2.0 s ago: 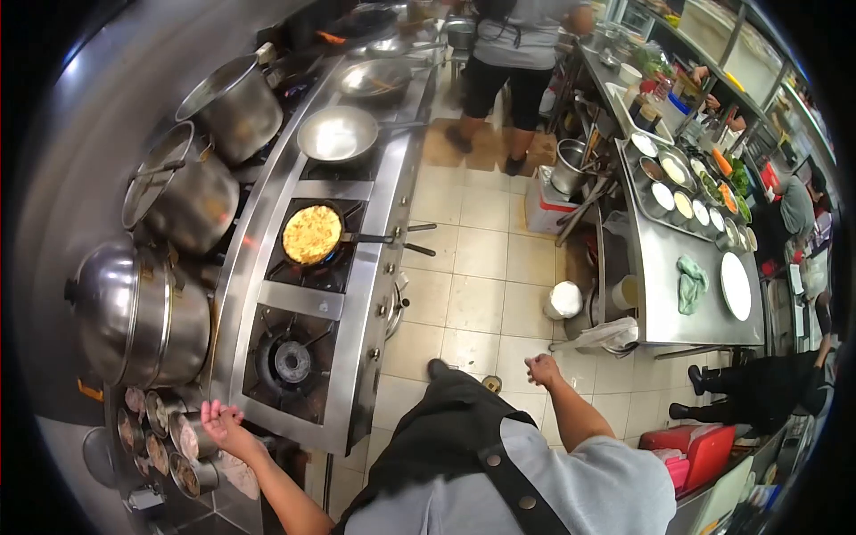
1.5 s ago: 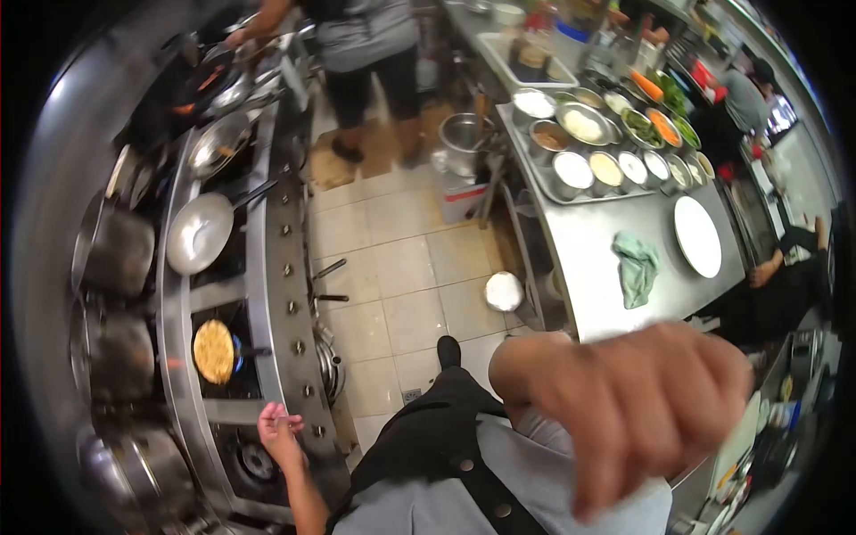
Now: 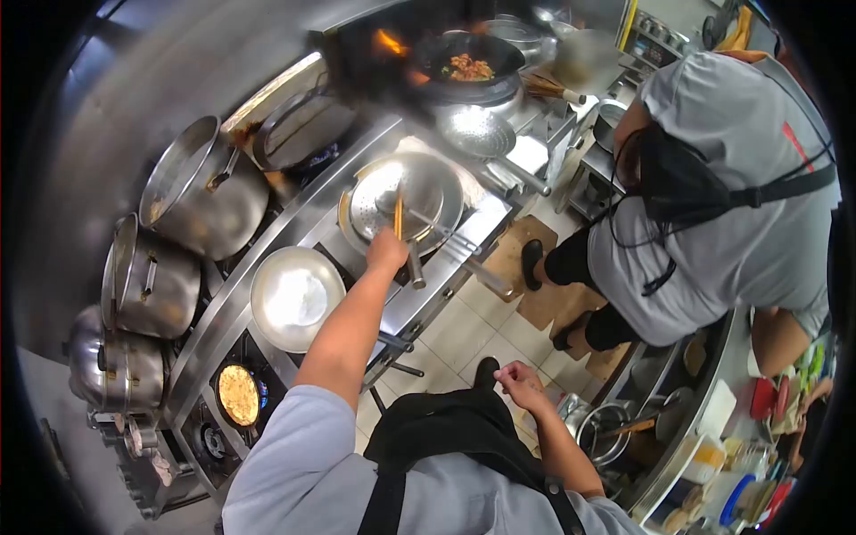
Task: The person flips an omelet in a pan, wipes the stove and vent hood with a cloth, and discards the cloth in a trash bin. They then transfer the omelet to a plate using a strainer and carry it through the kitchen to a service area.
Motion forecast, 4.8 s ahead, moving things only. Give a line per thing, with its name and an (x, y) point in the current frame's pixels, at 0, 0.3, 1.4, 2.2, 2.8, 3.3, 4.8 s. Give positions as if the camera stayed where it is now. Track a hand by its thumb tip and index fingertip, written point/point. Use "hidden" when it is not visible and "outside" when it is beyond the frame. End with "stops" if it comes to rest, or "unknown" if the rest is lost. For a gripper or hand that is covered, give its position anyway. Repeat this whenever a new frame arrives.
perforated metal strainer: (400, 202) (400, 202) (400, 202) (400, 202) (400, 202) (400, 202) (367, 187)
wooden chopsticks: (399, 214) (403, 211) (528, 513) outside outside outside hidden
metal tongs: (444, 231) (444, 231) (444, 231) (444, 231) (444, 231) (444, 231) (478, 189)
left hand: (400, 240)/(392, 237) (405, 238)/(392, 238) (493, 498)/(498, 491) outside (571, 521)/(570, 519) (411, 452)/(417, 442) (397, 255)/(398, 266)
right hand: (498, 370)/(503, 374) (553, 325)/(555, 332) (471, 508)/(473, 508) outside outside (441, 485)/(451, 487) (491, 208)/(499, 212)

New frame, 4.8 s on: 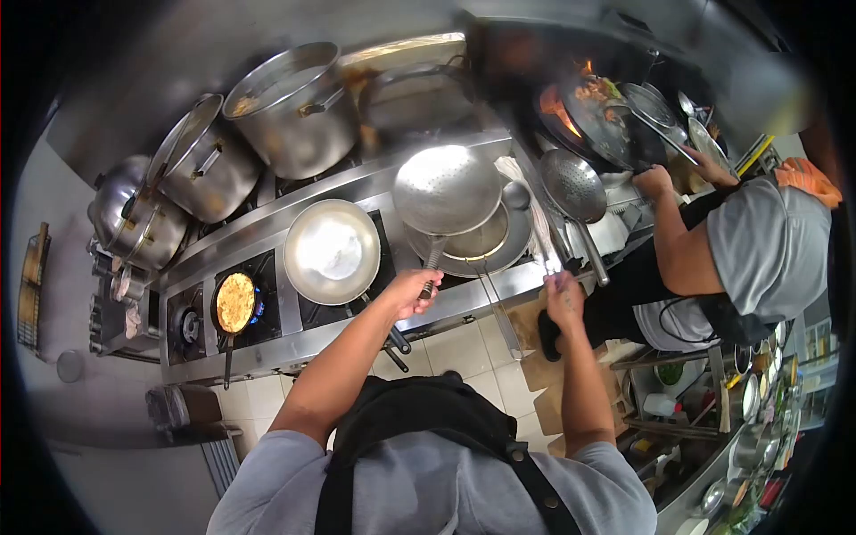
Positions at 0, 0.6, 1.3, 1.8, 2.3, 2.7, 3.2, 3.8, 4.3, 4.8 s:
small black frying pan: (235, 305) (235, 305) (229, 310) (229, 318) (421, 203) (451, 199) (479, 179) (475, 179) (469, 198) (346, 355)
round golden omelet: (235, 302) (235, 302) (232, 305) (231, 313) (414, 203) (443, 202) (445, 209) (438, 223) stops
perforated metal strainer: (447, 190) (446, 219) stops
metal tongs: (546, 249) (428, 309) (428, 309) (428, 309) (428, 309) (428, 309) (428, 309) (428, 309) hidden hidden
left hand: (440, 271)/(436, 281) (346, 324)/(352, 315) (176, 431)/(180, 428) (213, 430)/(218, 432) (238, 421)/(243, 420) (248, 420)/(254, 421) (253, 426)/(259, 427) (248, 410)/(252, 410) (258, 393)/(259, 400) (271, 371)/(279, 373)
right hand: (548, 273)/(553, 279) (449, 310)/(447, 306) (221, 367)/(221, 368) (237, 359)/(237, 369) (416, 285)/(432, 299) (468, 229)/(483, 231) (483, 205)/(494, 200) (475, 222)/(484, 226) (439, 261)/(445, 272) (326, 451)/(322, 454)

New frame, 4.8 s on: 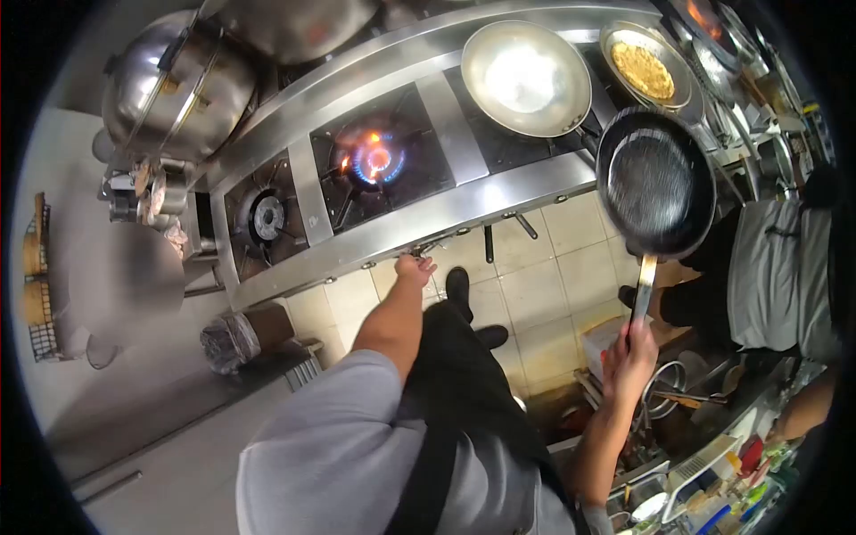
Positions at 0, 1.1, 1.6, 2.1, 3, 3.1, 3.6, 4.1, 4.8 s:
small black frying pan: (655, 183) (576, 238) hidden hidden hidden hidden hidden hidden hidden
pale pink cloth: (175, 238) (175, 238) (175, 238) (175, 238) (175, 238) (174, 238) (177, 243) (152, 238) (142, 266)
left hand: (406, 248)/(414, 250) (423, 243)/(418, 248) (426, 244)/(416, 249) (445, 266)/(433, 276) (176, 258)/(170, 258) (170, 251)/(159, 249) (155, 239)/(154, 242) (124, 247)/(120, 239) (108, 282)/(111, 267)
right hand: (643, 318)/(630, 326) (566, 284)/(565, 288) (550, 221)/(557, 217) (548, 387)/(543, 393) (485, 372)/(484, 375) (447, 368)/(450, 373) (318, 332)/(333, 323) (209, 286)/(222, 278) (128, 280)/(127, 263)

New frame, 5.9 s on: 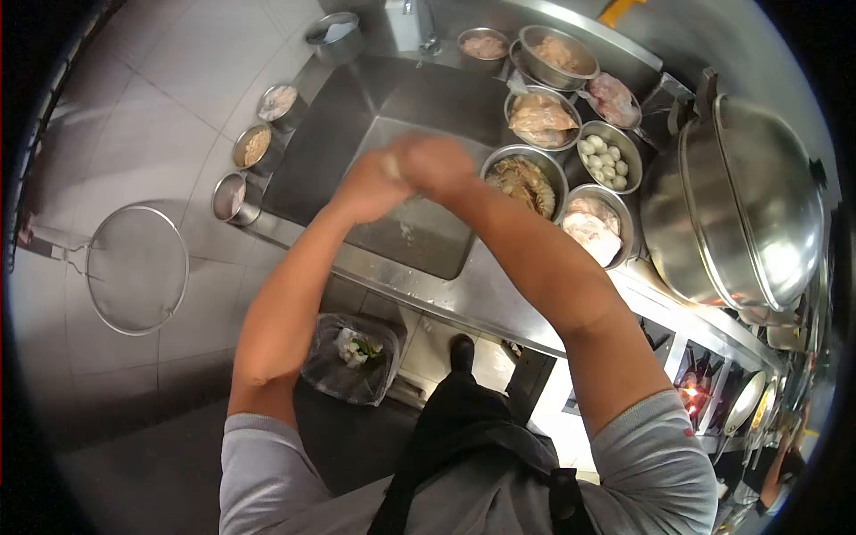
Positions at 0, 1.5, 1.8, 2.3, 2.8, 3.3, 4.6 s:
pale pink cloth: (396, 166) (581, 303) (561, 355) (647, 432) (669, 362) (646, 430) (696, 329)
left hand: (406, 186)/(404, 177) (569, 463)/(559, 451) (564, 472)/(554, 459) (558, 496)/(555, 485) (571, 483)/(562, 474) (603, 472)/(600, 462) (611, 476)/(602, 470)
right hand: (403, 165)/(406, 153) (583, 348)/(582, 344) (575, 375)/(575, 367) (644, 442)/(650, 436) (679, 380)/(684, 369) (662, 442)/(665, 434) (700, 336)/(701, 335)

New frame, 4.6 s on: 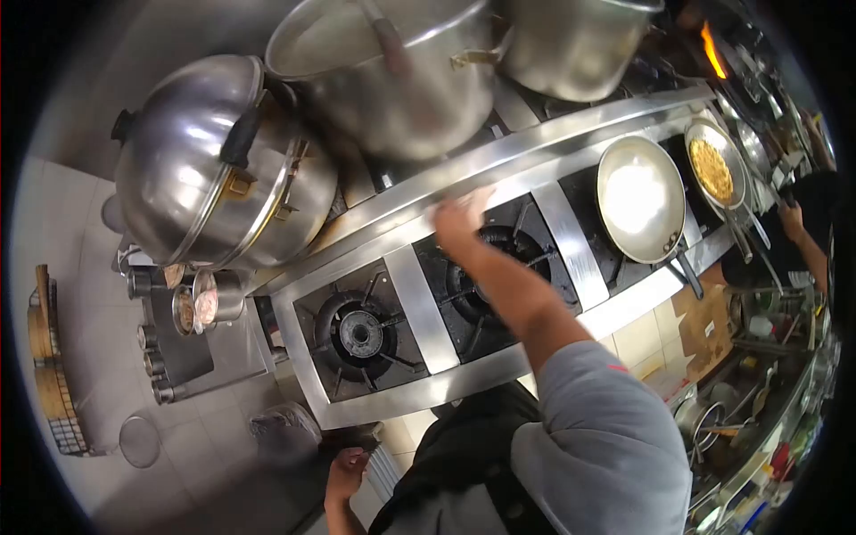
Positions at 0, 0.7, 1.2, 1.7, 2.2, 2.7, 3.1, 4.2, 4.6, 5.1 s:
round golden omelet: (712, 170) (712, 170) (712, 170) (712, 170) (712, 170) (712, 170) (712, 170) (712, 170) (723, 172) (774, 143)
perforated metal strainer: (714, 166) (714, 166) (714, 166) (714, 166) (714, 166) (714, 166) (714, 166) (714, 166) (722, 167) (766, 134)
pale pink cloth: (468, 203) (531, 128) (378, 229) (266, 409) hidden hidden hidden (262, 387) stops
left hand: (363, 453)/(359, 448) (367, 435)/(363, 430) (352, 425)/(346, 412) (254, 409)/(241, 394) (246, 376)/(227, 358) (551, 506)/(568, 490) outside (726, 324)/(720, 311) (710, 313)/(704, 302) (709, 337)/(700, 327)
right hand: (444, 219)/(449, 214) (546, 136)/(545, 129) (368, 240)/(372, 227) (291, 408)/(283, 383) (512, 477)/(517, 474) outside (578, 531)/(580, 525) (754, 251)/(739, 256) (750, 222)/(751, 231) (799, 228)/(797, 233)

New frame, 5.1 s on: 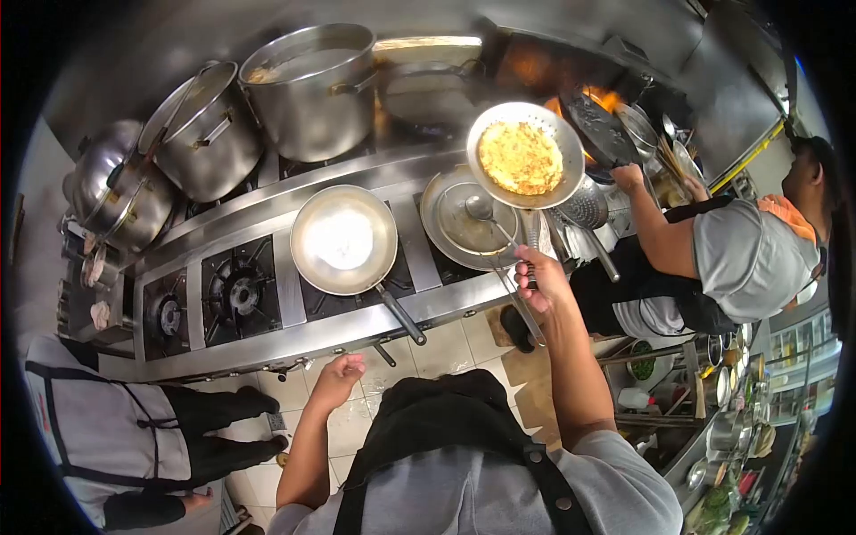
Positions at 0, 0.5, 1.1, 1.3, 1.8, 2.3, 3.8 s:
round golden omelet: (520, 158) (504, 209) (478, 206) (412, 248) outside hidden outside
perforated metal strainer: (526, 155) (510, 203) (485, 208) (420, 248) outside hidden hidden
left hand: (362, 366)/(362, 357) (348, 407)/(342, 402) (427, 463)/(415, 460) (432, 490)/(420, 488) (462, 522)/(454, 521) outside outside
right hand: (525, 245)/(521, 252) (530, 272)/(535, 278) (555, 276)/(562, 280) (543, 309)/(539, 311) (433, 525)/(433, 524) outside outside

